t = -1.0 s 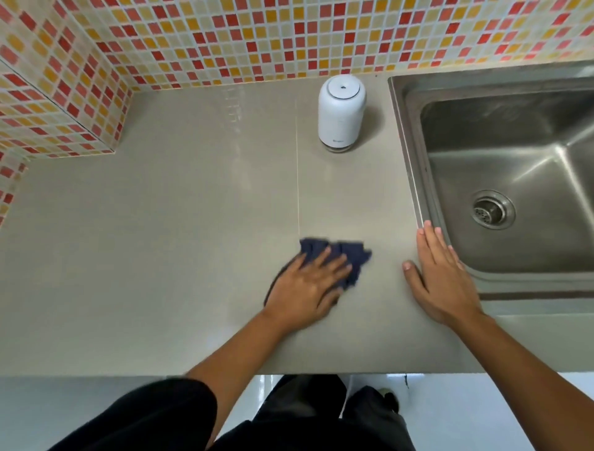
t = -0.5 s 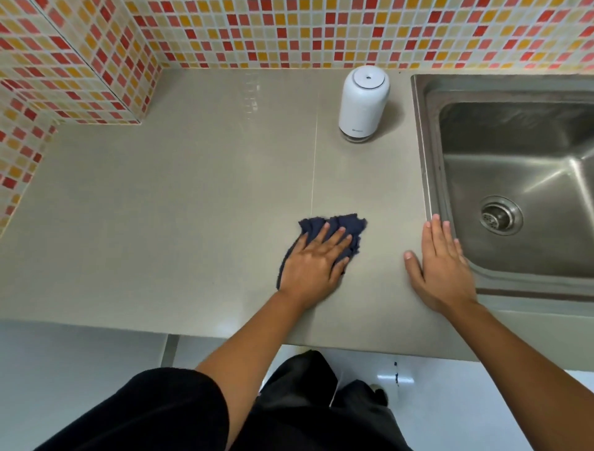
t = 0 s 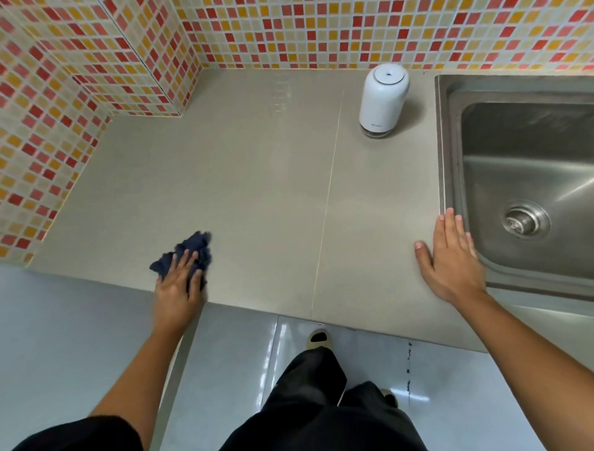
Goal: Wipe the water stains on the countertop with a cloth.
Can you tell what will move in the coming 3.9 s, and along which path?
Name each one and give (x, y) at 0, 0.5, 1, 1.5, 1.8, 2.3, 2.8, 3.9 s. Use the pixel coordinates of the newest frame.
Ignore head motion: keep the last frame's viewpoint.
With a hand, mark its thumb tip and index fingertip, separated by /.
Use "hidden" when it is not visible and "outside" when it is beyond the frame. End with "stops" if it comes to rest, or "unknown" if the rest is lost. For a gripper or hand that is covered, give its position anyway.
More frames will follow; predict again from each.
dark blue cloth: (186, 259) (305, 273) (214, 298) (448, 344) (568, 325) outside outside outside
left hand: (197, 269)/(193, 254) (322, 287)/(317, 268) (235, 301)/(217, 291) (485, 370)/(468, 357) outside/(572, 306) outside outside outside
right hand: (419, 242)/(445, 216) (423, 243)/(445, 217) (435, 267)/(447, 238) (553, 300)/(561, 265) outside outside outside outside

